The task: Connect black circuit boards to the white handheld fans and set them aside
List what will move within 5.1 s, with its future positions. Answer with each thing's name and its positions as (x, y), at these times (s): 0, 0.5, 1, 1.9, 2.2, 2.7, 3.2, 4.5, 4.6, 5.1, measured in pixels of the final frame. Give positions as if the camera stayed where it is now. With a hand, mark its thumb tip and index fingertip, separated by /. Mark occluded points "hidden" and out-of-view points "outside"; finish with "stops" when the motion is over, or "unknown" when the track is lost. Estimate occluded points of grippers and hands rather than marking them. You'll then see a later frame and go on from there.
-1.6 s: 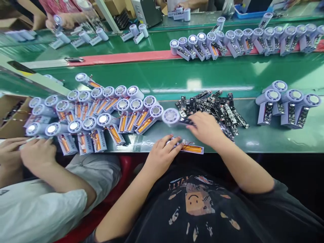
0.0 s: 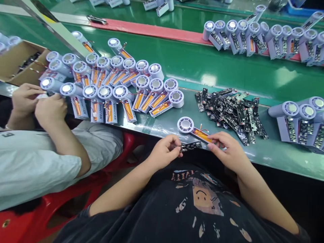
white handheld fan with orange battery: (193, 130) (184, 130) (185, 131) (190, 134) (189, 135) (189, 133) (189, 133) (191, 131) stops
black circuit board: (191, 146) (182, 142) (182, 139) (171, 128) (173, 125) (173, 125) (179, 133) (192, 138) (192, 136) (188, 154)
left hand: (183, 149)/(180, 146) (181, 156)/(184, 148) (189, 142)/(187, 139) (184, 129)/(179, 132) (184, 127)/(179, 129) (184, 126)/(181, 128) (185, 134)/(189, 134) (189, 138)/(191, 134) (189, 137)/(191, 134) (185, 146)/(192, 141)
right hand: (207, 145)/(204, 140) (195, 132)/(192, 133) (190, 137)/(187, 138) (193, 147)/(191, 143) (203, 137)/(200, 137) (203, 135)/(199, 136) (196, 130)/(195, 130) (204, 122)/(204, 123) (204, 123)/(204, 125) (194, 144)/(191, 143)

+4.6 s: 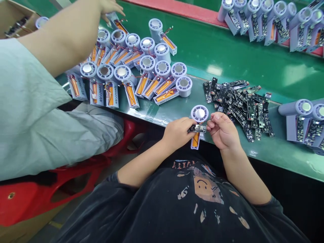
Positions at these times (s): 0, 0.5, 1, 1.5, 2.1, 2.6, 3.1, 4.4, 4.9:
black circuit board: (197, 128) (192, 146) (197, 132) (187, 125) (191, 136) (192, 134) (190, 127) (178, 124) (177, 128)
left hand: (194, 129)/(196, 126) (189, 137)/(196, 133) (194, 128)/(193, 126) (195, 128)/(193, 130) (191, 137)/(195, 137) (193, 133)/(198, 133) (191, 127)/(194, 127) (193, 128)/(187, 130) (183, 132)/(184, 127)
right hand: (213, 115)/(212, 117) (200, 137)/(196, 135) (202, 139)/(197, 141) (205, 132)/(202, 132) (197, 132)/(193, 131) (195, 131)/(193, 132) (194, 143)/(192, 138) (191, 129)/(188, 130) (191, 127)/(190, 129)

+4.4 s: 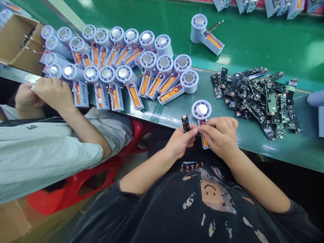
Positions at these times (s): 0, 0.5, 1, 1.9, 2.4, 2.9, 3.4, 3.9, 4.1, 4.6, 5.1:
white handheld fan with orange battery: (202, 119) (203, 119) (203, 119) (206, 120) (206, 120) (206, 120) (206, 120) (206, 120) (209, 121) stops
black circuit board: (186, 124) (185, 129) (190, 132) (193, 128) (194, 131) (196, 131) (197, 131) (199, 131) (196, 131) (196, 135) (199, 135)
white handheld fan with orange battery: (205, 34) (205, 34) (205, 34) (205, 34) (230, 35) (204, 63) (202, 69) stops
left hand: (202, 129)/(196, 130) (191, 133)/(193, 127) (192, 137)/(198, 126) (196, 131)/(202, 124) (196, 134)/(201, 126) (199, 135)/(204, 127) (201, 133)/(205, 127) (204, 134)/(204, 125) (200, 136)/(201, 123) (207, 136)/(202, 136) (206, 135)/(202, 131)
right hand: (200, 129)/(197, 130) (200, 127)/(199, 129) (198, 126)/(197, 129) (212, 106)/(215, 101) (227, 50)/(233, 46) (206, 84)/(208, 77) (225, 99)/(220, 89) (221, 127)/(215, 127) (214, 131)/(206, 127) (206, 133)/(204, 136) (208, 133)/(208, 136)

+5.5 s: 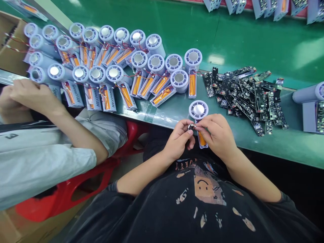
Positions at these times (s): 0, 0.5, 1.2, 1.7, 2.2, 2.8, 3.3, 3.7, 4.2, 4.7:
left hand: (195, 130)/(192, 125) (195, 128)/(191, 124) (201, 130)/(197, 133) (200, 132)/(192, 126) (197, 129)/(193, 129) (200, 134)/(196, 129) (196, 129)/(193, 126) (198, 131)/(195, 127) (200, 131)/(193, 126) (201, 133)/(195, 129)
right hand: (198, 127)/(196, 128) (198, 126)/(195, 128) (200, 131)/(196, 131) (200, 129)/(198, 131) (198, 128)/(198, 132) (198, 128)/(197, 132) (200, 128)/(199, 128) (203, 122)/(200, 123) (200, 127)/(199, 130) (203, 128)/(203, 136)

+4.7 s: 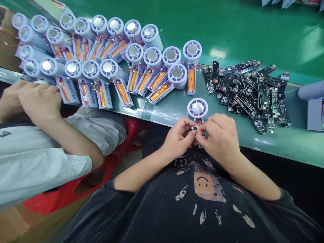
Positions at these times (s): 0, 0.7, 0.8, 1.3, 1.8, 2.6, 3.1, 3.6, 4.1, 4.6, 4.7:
black circuit board: (194, 128) (195, 131) (195, 129) (203, 136) (206, 142) (210, 134) (207, 138) (207, 138) (211, 136) (208, 130) (207, 129)
left hand: (200, 131)/(194, 127) (202, 136)/(196, 130) (202, 134)/(196, 128) (192, 146)/(205, 121) (198, 136)/(209, 122) (195, 122)/(196, 122) (196, 126)/(195, 124) (197, 128)/(196, 125) (192, 133)/(198, 125) (192, 130)/(198, 123) (187, 127)/(197, 119)
right hand: (202, 126)/(202, 135) (196, 128)/(203, 127) (196, 126)/(202, 125) (194, 141)/(205, 146) (199, 142)/(199, 150) (207, 132)/(203, 138) (203, 134)/(200, 137) (201, 132)/(201, 134) (204, 129)/(204, 132) (203, 131)/(206, 136) (203, 130)/(204, 135)

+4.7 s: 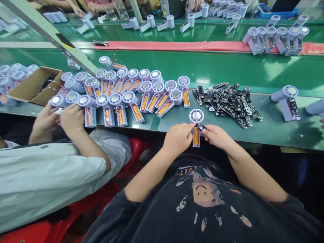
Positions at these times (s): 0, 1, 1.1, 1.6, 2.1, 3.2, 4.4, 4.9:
white handheld fan with orange battery: (196, 124) (202, 130) (202, 130) (201, 129) (201, 130) (205, 129) (282, 100) (282, 100)
black circuit board: (203, 130) (207, 129) (207, 130) (207, 129) (207, 127) (216, 122) (289, 102) (289, 102)
white handheld fan with orange battery: (184, 88) (184, 88) (184, 88) (184, 88) (184, 88) (184, 88) (186, 88) (203, 104)
left hand: (188, 130)/(194, 124) (196, 132)/(198, 119) (196, 132)/(198, 120) (199, 132)/(200, 122) (199, 132)/(201, 125) (200, 131)/(200, 130) (188, 110)/(195, 106) (213, 126)/(218, 125)
right hand: (200, 131)/(202, 135) (205, 134)/(209, 136) (205, 134)/(210, 137) (206, 133)/(207, 138) (206, 132)/(203, 130) (214, 136)/(212, 130) unknown

